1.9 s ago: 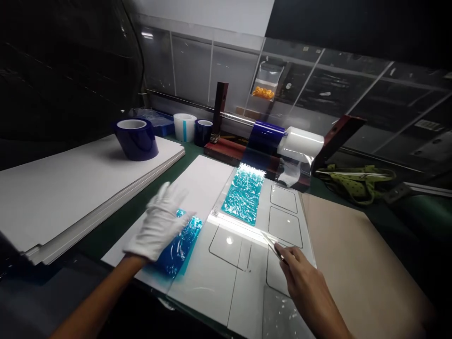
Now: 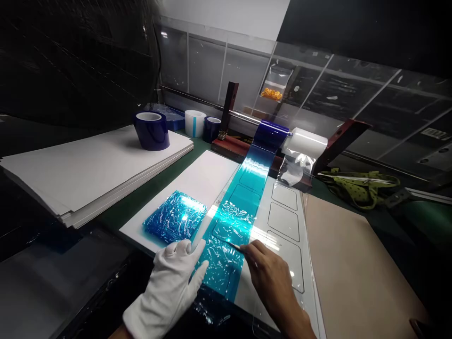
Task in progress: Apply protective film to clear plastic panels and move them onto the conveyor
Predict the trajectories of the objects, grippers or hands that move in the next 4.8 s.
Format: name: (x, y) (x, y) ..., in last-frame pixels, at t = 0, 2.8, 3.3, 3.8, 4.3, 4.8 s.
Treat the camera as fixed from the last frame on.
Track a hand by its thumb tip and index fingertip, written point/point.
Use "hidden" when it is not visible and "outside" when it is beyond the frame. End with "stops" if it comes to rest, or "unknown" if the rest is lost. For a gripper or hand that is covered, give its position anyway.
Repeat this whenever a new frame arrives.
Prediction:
metal utility knife: (232, 246) (389, 311) stops
panel covered in blue film: (225, 247) (228, 218) stops
right hand: (250, 252)/(239, 252) outside unknown

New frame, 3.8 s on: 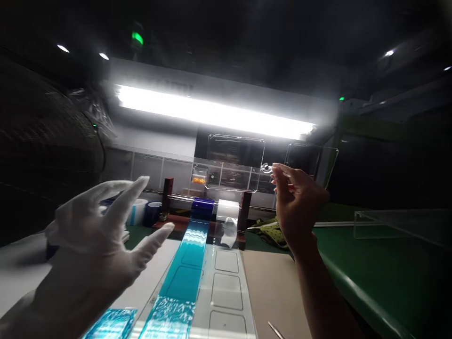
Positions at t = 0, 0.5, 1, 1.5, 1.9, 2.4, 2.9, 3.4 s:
clear plastic panel: (235, 162) (200, 175) (183, 185) (174, 182) (180, 219) outside outside outside
clear plastic panel: (311, 171) (285, 173) (248, 165) (241, 166) (252, 211) outside outside outside
curved clear plastic sprue: (268, 169) (240, 175) (214, 177) (204, 178) (207, 212) outside outside outside
left hand: (167, 222)/(142, 180) (203, 212)/(168, 131) (194, 208)/(167, 149) (186, 208)/(162, 152) (186, 242)/(174, 184) unknown
right hand: (275, 169)/(271, 166) (242, 180)/(240, 176) (243, 218)/(253, 201) (270, 219)/(291, 188) (276, 257)/(309, 206) outside/(276, 309) outside/(256, 312) outside/(256, 287)

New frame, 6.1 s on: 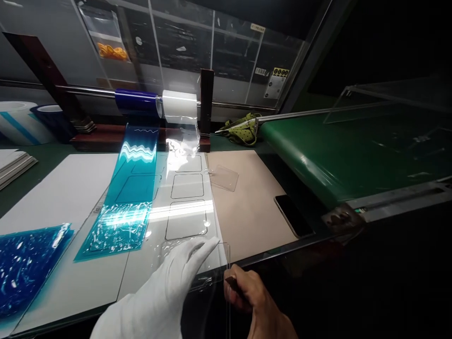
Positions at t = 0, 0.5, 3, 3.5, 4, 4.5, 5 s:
metal utility knife: (232, 282) (249, 293) (257, 214) stops
clear plastic panel: (208, 287) (230, 292) (180, 218) (178, 223) stops
clear plastic panel: (223, 177) (223, 177) (223, 177) (225, 173) (218, 173) (214, 227) (208, 232)
curved clear plastic sprue: (206, 172) (206, 172) (206, 172) (208, 171) (221, 165) (237, 207) (220, 214)
left hand: (204, 316)/(212, 243) outside/(238, 241) unknown
right hand: outside/(227, 304) outside/(245, 317) (187, 227)/(178, 191) (205, 170)/(211, 161) (221, 158)/(222, 163) (251, 190)/(237, 191) (213, 207)/(220, 220)

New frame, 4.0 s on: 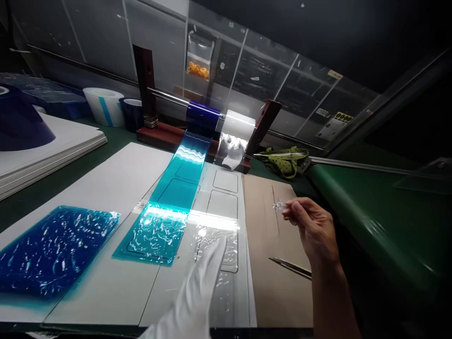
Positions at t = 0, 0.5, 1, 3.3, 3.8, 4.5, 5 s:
metal utility knife: (291, 267) (291, 267) (291, 267) (291, 267) (291, 267) (289, 331) outside
clear plastic panel: (268, 209) (261, 277) (250, 279) hidden hidden (230, 323) outside
curved clear plastic sprue: (281, 205) (304, 271) (280, 269) hidden hidden hidden hidden
left hand: (254, 313)/(232, 242) (275, 318)/(265, 232) (252, 297)/(248, 242) unknown
right hand: (291, 202)/(286, 205) (349, 270)/(313, 254) (287, 268)/(285, 282) unknown

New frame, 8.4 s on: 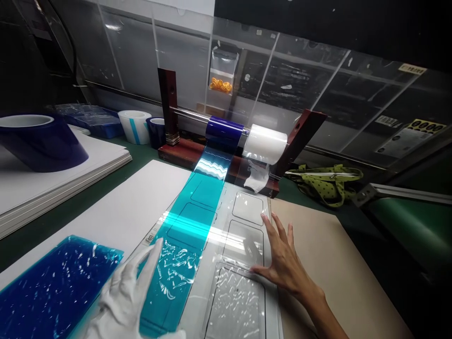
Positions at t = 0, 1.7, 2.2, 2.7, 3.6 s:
panel covered in blue film: (169, 273) outside outside outside outside
clear plastic panel: (237, 306) hidden outside stops
clear plastic panel: (245, 244) (236, 321) stops
left hand: (177, 305)/(151, 235) outside unknown

